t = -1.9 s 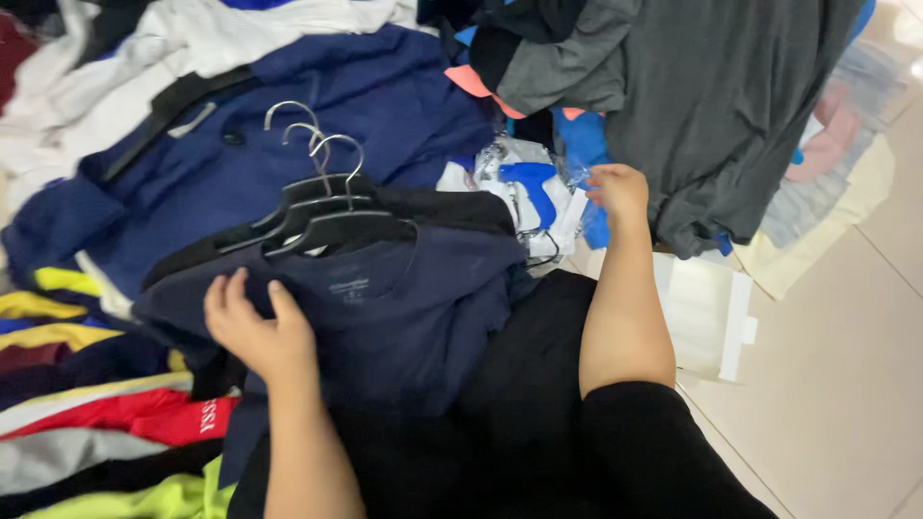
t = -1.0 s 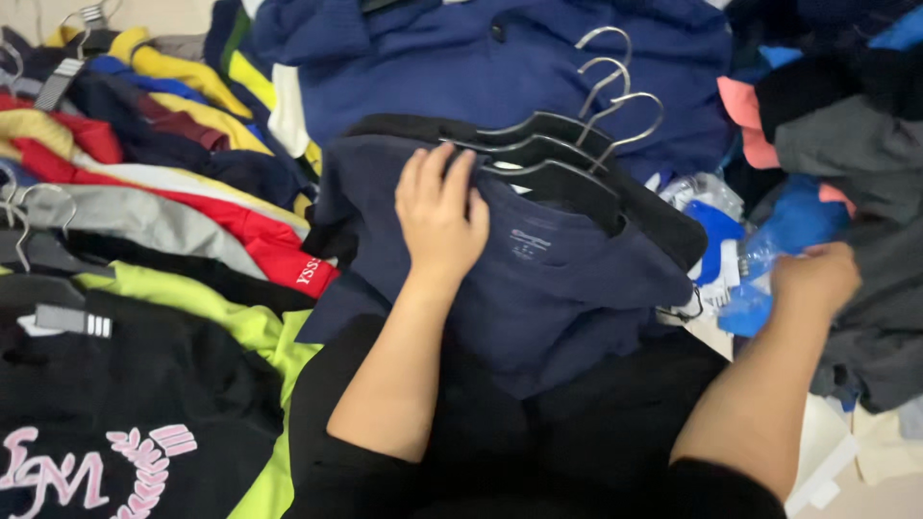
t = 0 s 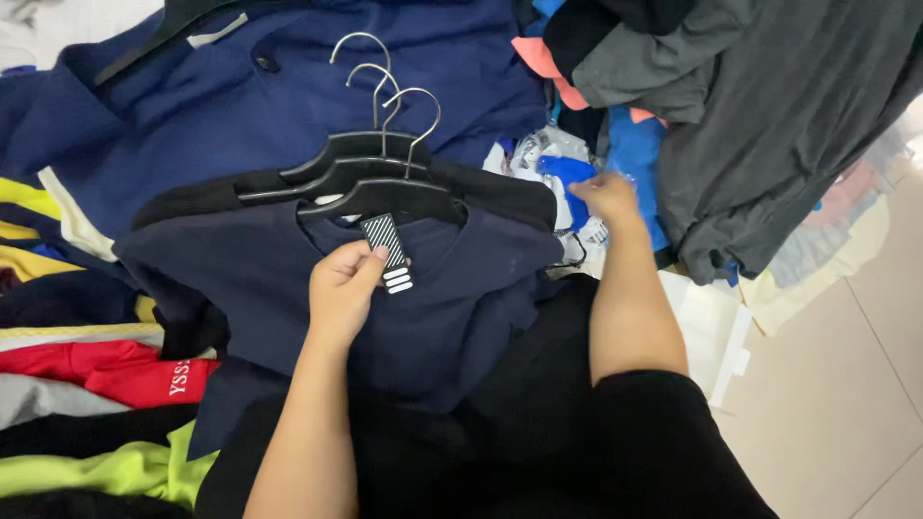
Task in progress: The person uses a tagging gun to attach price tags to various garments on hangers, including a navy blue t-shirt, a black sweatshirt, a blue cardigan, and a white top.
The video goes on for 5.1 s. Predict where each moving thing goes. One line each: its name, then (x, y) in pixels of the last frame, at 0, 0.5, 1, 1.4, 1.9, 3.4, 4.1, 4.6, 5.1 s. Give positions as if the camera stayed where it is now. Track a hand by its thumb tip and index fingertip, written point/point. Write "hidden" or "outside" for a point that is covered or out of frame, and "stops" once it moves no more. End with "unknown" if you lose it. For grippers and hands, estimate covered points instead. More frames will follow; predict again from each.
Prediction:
blue tagging gun: (568, 182) (633, 150) (469, 219) (448, 236) (463, 247) (449, 241) (420, 264) stops
striped price tag: (387, 252) (389, 252) (383, 252) (382, 250) (400, 249) (396, 255) (385, 290) stops
left hand: (386, 255)/(396, 257) (383, 261)/(390, 272) (383, 260)/(385, 247) (384, 266)/(386, 250) (299, 236)/(287, 223) (289, 242)/(323, 267) (349, 265)/(332, 243) (348, 262)/(332, 237) (353, 257)/(331, 230)
right hand: (569, 195)/(588, 195) (606, 189)/(649, 191) (454, 256)/(478, 223) (424, 266)/(442, 255) (473, 265)/(425, 253) (462, 265)/(399, 220) (443, 290)/(369, 253) stops

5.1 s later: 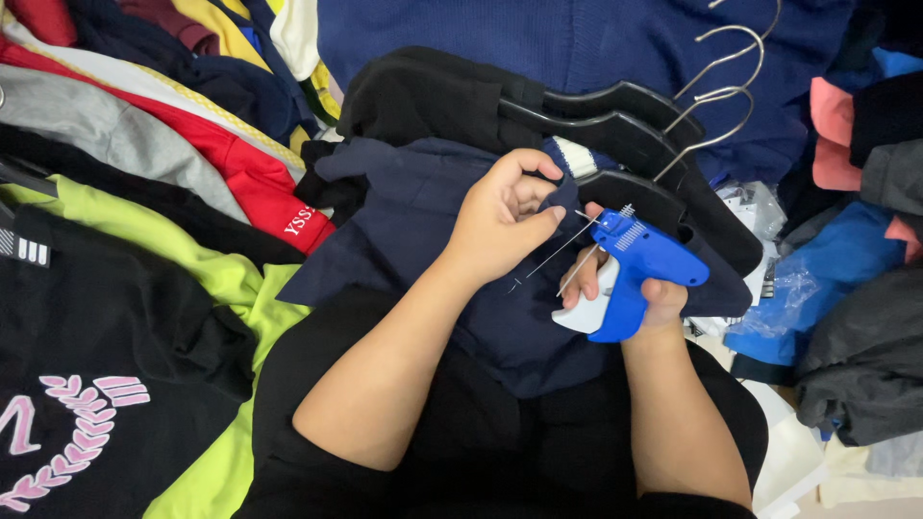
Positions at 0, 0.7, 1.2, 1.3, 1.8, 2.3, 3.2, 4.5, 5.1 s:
blue tagging gun: (637, 265) (625, 264) (624, 264) (624, 264) (615, 264) (620, 266) (617, 262) stops
striped price tag: (578, 268) (567, 270) (567, 271) (566, 270) (554, 255) (562, 253) (556, 253) stops
right hand: (652, 306)/(584, 217) (635, 292)/(581, 219) (633, 285)/(579, 218) (632, 283)/(579, 216) (625, 281)/(573, 216) (651, 266)/(576, 286) (630, 279)/(573, 220) (628, 263)/(562, 277) (628, 257)/(572, 297)

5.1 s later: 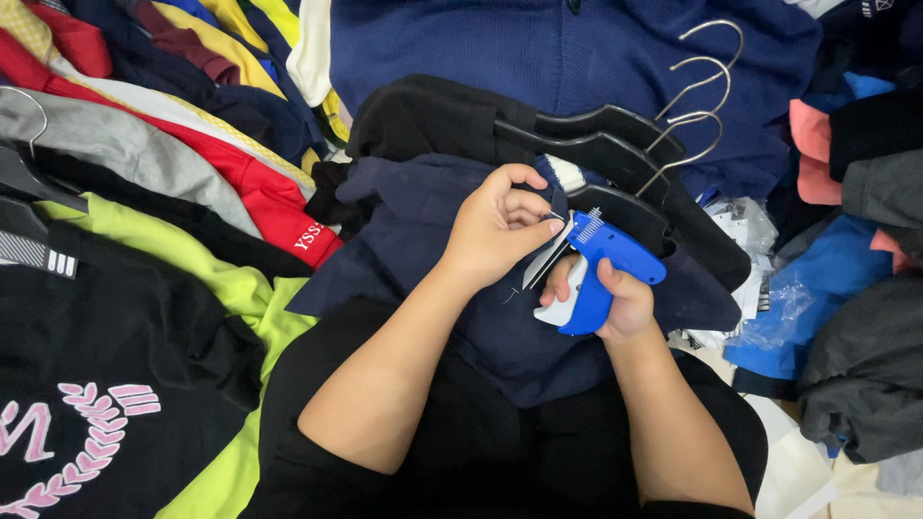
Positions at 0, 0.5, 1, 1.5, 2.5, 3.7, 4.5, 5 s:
blue tagging gun: (604, 262) (605, 263) (605, 264) (604, 264) (755, 262) (750, 287) stops
navy t-shirt on hanger: (502, 313) (502, 313) (502, 314) (502, 314) (482, 307) (510, 270) (329, 160) (74, 367)
striped price tag: (547, 258) (548, 259) (547, 259) (545, 259) (522, 231) (498, 417) hidden hidden
left hand: (558, 235)/(546, 193) (559, 236)/(549, 193) (558, 236)/(551, 192) (556, 231)/(564, 215) (532, 217)/(514, 178) (365, 407)/(183, 373) outside outside
right hand: (615, 262)/(564, 301) (615, 262)/(564, 299) (617, 261)/(567, 300) (614, 258)/(557, 287) (760, 260)/(779, 276) outside/(752, 505) unknown

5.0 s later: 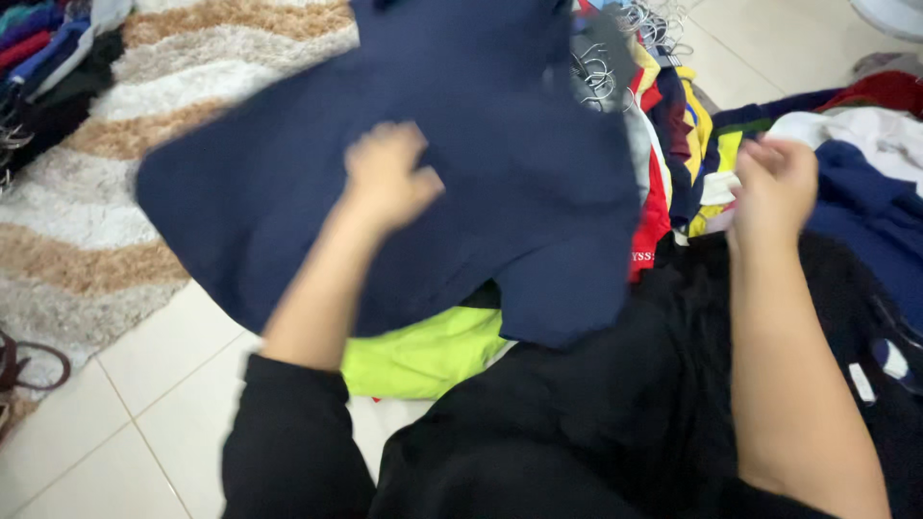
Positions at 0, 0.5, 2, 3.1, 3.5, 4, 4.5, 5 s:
navy t-shirt on hanger: (418, 195) (407, 230) stops
black shirt on hanger: (851, 375) (791, 361) outside outside outside outside outside (906, 333)
striped price tag: hidden hidden hidden hidden hidden hidden outside (841, 409)
left hand: (438, 188)/(422, 155) (569, 316)/(598, 297) (831, 383)/(836, 385) (851, 393)/(847, 388) (844, 387)/(850, 390) (840, 386)/(847, 391) (840, 388)/(842, 397) (852, 399)/(847, 396)
right hand: (747, 168)/(767, 150) outside (850, 395)/(869, 391) outside outside outside outside (835, 448)/(827, 430)

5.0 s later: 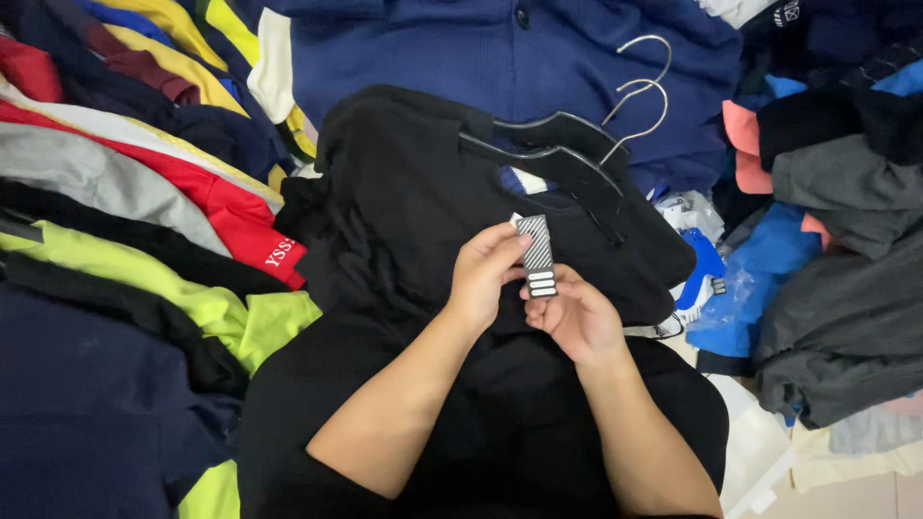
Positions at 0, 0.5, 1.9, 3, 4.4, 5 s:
blue tagging gun: (701, 259) (701, 259) (618, 248) (618, 246) (595, 241) (599, 239)
striped price tag: (537, 255) (520, 266) (536, 264) (545, 273) stops
right hand: (561, 293)/(545, 282) (737, 259)/(738, 273) (597, 290)/(626, 256) (626, 280)/(631, 244) (627, 261)/(603, 223) (631, 262)/(594, 239)

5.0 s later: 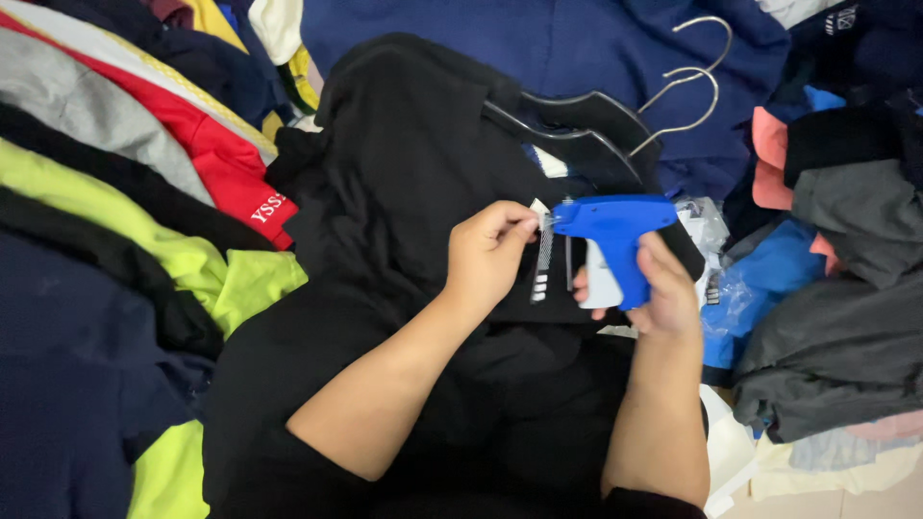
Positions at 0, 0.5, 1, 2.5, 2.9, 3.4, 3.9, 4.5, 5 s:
blue tagging gun: (613, 234) (749, 247) (777, 280) stops
black shirt on hanger: (433, 216) (445, 225) (454, 210) (37, 250) (29, 335) outside stops
black top on hanger: (598, 118) (598, 118) (598, 118) (598, 118) (598, 118) (488, 230) (539, 312) (526, 273) (520, 272)
striped price tag: (542, 259) (529, 245) (524, 239) outside outside outside stops
left hand: (533, 229)/(538, 223) (534, 232)/(518, 197) (526, 234)/(511, 209) unknown
right hand: (645, 261)/(607, 233) (735, 271)/(748, 270) (658, 264)/(684, 265) outside (145, 206)/(125, 169) (657, 222)/(692, 209) (672, 265)/(704, 264) (646, 243)/(674, 241) (649, 242)/(676, 244)

